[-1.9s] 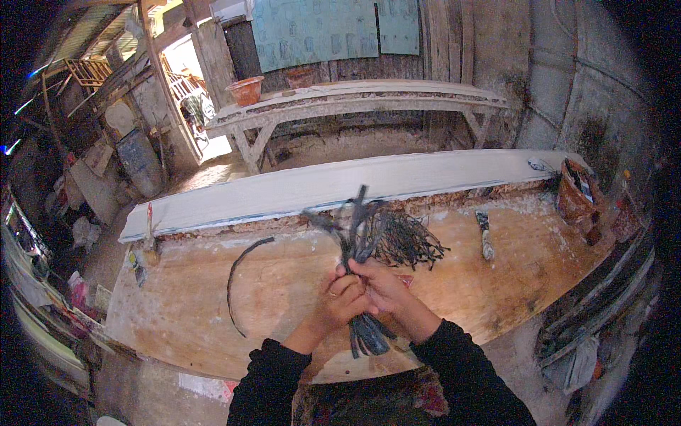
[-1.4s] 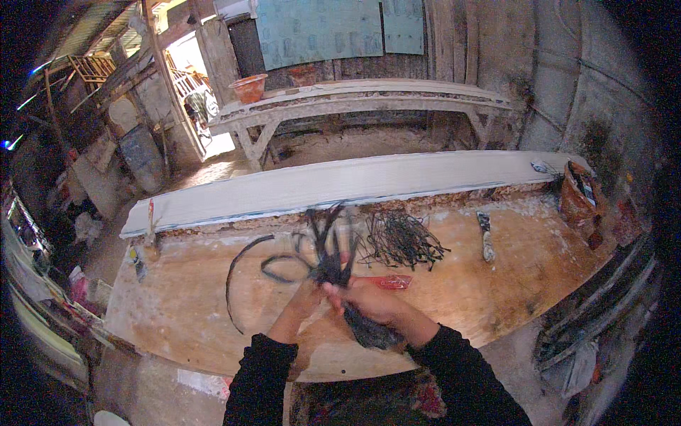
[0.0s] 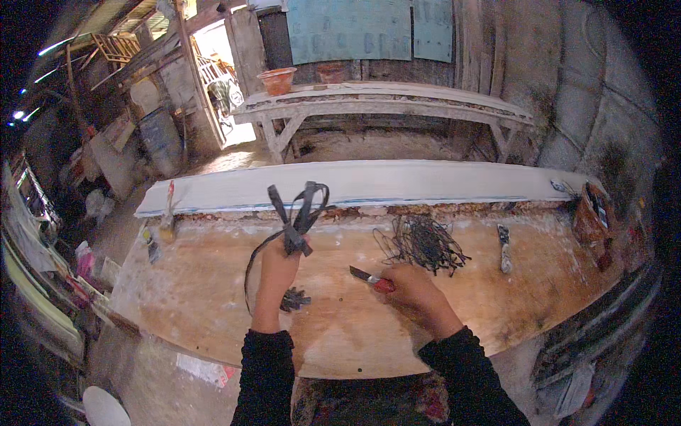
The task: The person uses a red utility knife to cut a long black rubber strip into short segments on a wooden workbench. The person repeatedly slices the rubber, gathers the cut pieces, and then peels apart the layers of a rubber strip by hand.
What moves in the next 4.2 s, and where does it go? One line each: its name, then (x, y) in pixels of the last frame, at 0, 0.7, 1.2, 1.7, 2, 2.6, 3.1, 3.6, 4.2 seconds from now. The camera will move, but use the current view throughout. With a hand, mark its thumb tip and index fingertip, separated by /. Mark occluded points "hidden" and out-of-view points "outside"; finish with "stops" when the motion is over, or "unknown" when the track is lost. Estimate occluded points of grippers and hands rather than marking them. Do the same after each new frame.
bundle of black rubber strips: (292, 245) (303, 249) (329, 260) (335, 256) (334, 255) (341, 271) (330, 270) (255, 260) (336, 259)
red utility knife: (381, 283) (382, 279) (405, 252) (411, 249) (412, 248) (414, 251) (417, 250) (483, 214) (404, 269)
left hand: (302, 242)/(297, 240) (311, 251)/(302, 244) (352, 263)/(328, 258) (353, 255)/(332, 257) (352, 255)/(332, 256) (355, 269)/(350, 275) (336, 268)/(335, 271) (256, 254)/(252, 237) (347, 261)/(327, 266)
right hand: (382, 289)/(387, 282) (373, 290)/(374, 271) (391, 261)/(403, 253) (392, 261)/(405, 252) (393, 259)/(406, 254) (392, 259)/(406, 255) (388, 262)/(403, 258) (461, 223)/(465, 219) (386, 278)/(399, 274)

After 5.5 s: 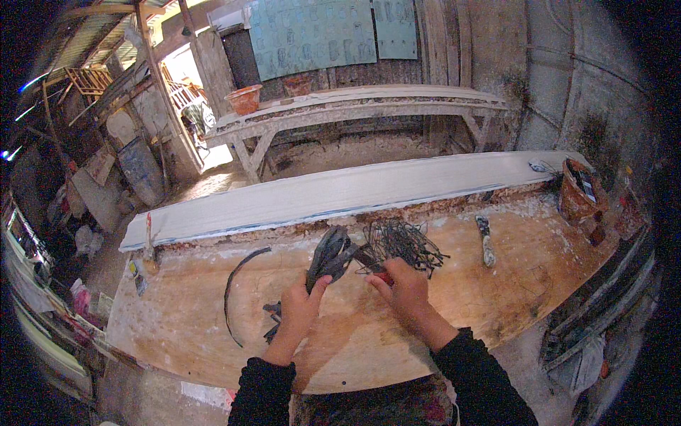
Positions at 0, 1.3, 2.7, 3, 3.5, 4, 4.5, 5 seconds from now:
bundle of black rubber strips: (314, 279) (333, 293) (334, 296) (241, 294) (285, 270) (298, 272) (300, 280) (316, 291)
red utility knife: (381, 274) (382, 274) (387, 269) (490, 211) (372, 271) (366, 280) (366, 276) (375, 283)
left hand: (329, 278)/(314, 286) (348, 293)/(331, 297) (342, 300)/(331, 304) (252, 295)/(252, 273) (281, 264)/(282, 280) (295, 272)/(290, 281) (292, 276)/(289, 289) (306, 285)/(299, 303)
right hand: (370, 280)/(388, 276) (371, 274)/(381, 276) (377, 277)/(392, 269) (474, 216)/(473, 218) (360, 275)/(374, 267) (356, 287)/(370, 278) (355, 284)/(372, 276) (359, 293)/(377, 280)

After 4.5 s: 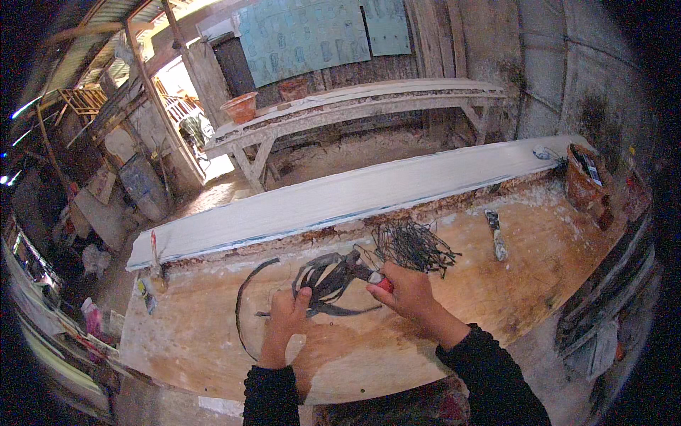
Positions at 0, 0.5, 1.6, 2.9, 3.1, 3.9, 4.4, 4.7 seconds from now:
bundle of black rubber strips: (313, 289) (330, 300) (338, 300) (288, 290) (282, 294) (326, 311) (337, 317) (343, 319)
red utility knife: (380, 281) (390, 288) (396, 273) (443, 224) (423, 232) (393, 282) (405, 279) (406, 266)
left hand: (305, 286)/(303, 299) (319, 295)/(313, 313) (336, 302)/(324, 321) (267, 280)/(287, 295) (258, 287)/(278, 312) (308, 288)/(311, 320) (330, 296)/(335, 318) (335, 301)/(339, 323)
right hand: (370, 290)/(386, 280) (374, 299)/(392, 285) (383, 279)/(399, 270) (434, 224)/(440, 229) (417, 237)/(428, 240) (380, 292)/(396, 281) (388, 286)/(407, 275) (392, 275)/(410, 265)

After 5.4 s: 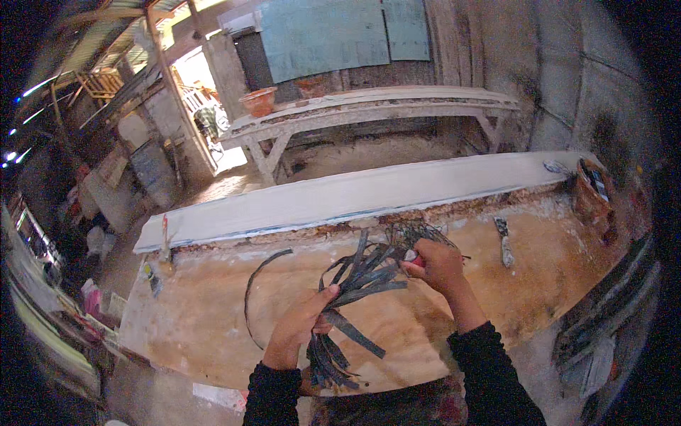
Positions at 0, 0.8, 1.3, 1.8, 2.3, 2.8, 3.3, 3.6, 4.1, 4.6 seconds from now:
bundle of black rubber strips: (336, 305) (296, 295) (332, 310) (346, 313) (360, 314) (338, 344) (278, 289) (247, 283) (250, 289) (253, 299)
red utility knife: (413, 258) (459, 224) (392, 286) (397, 277) (410, 263) (443, 256) (514, 250) (514, 252) (524, 271) (524, 271)
left hand: (332, 282)/(327, 309) (278, 276)/(288, 306) (327, 295)/(320, 318) (338, 297)/(336, 321) (351, 296)/(353, 320) (328, 335)/(332, 356) (270, 299)/(276, 291) (263, 294)/(251, 283) (261, 272)/(258, 275) (255, 279)/(255, 280)
right hand: (403, 266)/(420, 256) (447, 229)/(455, 231) (381, 295)/(399, 285) (385, 286)/(404, 279) (400, 271)/(418, 263) (446, 268)/(455, 260) (510, 248)/(516, 250) (511, 256)/(518, 250) (460, 254)/(465, 236) (394, 274)/(392, 261)

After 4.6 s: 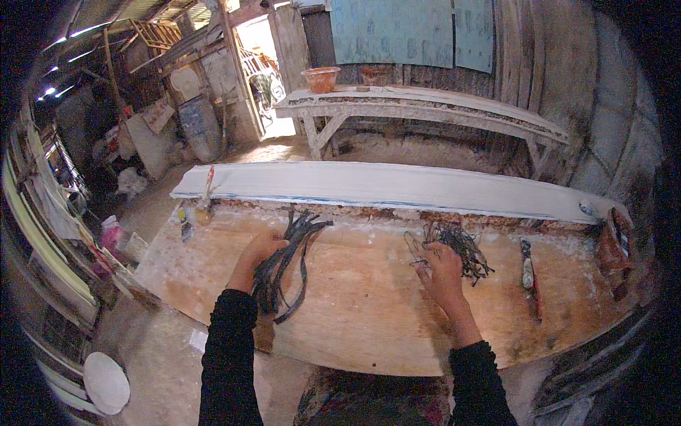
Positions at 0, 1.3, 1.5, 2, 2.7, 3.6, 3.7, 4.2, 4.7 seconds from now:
single black rubber strip: hidden (260, 246) (266, 241) (355, 242) (399, 280) (396, 286) (396, 284) (398, 279) (394, 269)
left hand: (287, 245)/(286, 245) (269, 233)/(266, 229) (271, 234)/(268, 224) (353, 241)/(350, 234) (395, 266)/(396, 264) (390, 282)/(386, 286) (393, 278)/(389, 280) (396, 276)/(397, 270) (391, 264)/(393, 259)
right hand: (422, 267)/(424, 254) (403, 283)/(403, 278) (402, 282)/(403, 277) (392, 278)/(392, 273) (402, 273)/(405, 278) (399, 292)/(403, 294) (399, 291)/(403, 292) (403, 277)/(404, 273) (397, 267)/(398, 270)

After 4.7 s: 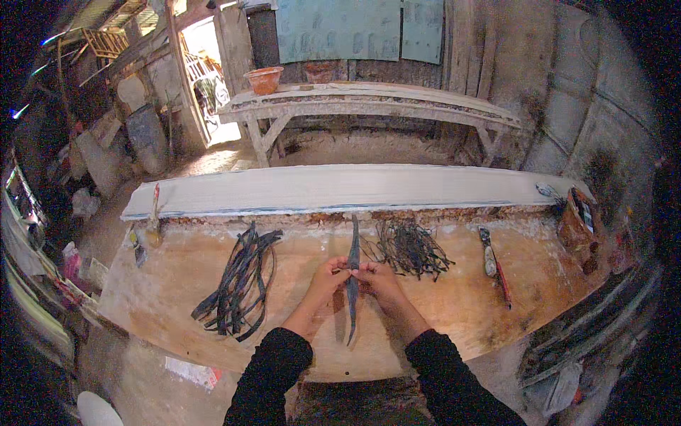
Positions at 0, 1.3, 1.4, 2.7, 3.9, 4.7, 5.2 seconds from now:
left hand: (350, 270)/(351, 265) (353, 270)/(349, 266) (355, 274)/(350, 267) (341, 262)/(342, 267) (351, 274)/(351, 270) (357, 282)/(358, 281) (360, 284)/(356, 285)
right hand: (357, 272)/(358, 275) (354, 276)/(353, 274) (356, 274)/(356, 273) (349, 285)/(350, 275) (355, 277)/(357, 278) (370, 263)/(375, 263) (369, 270)/(372, 270)

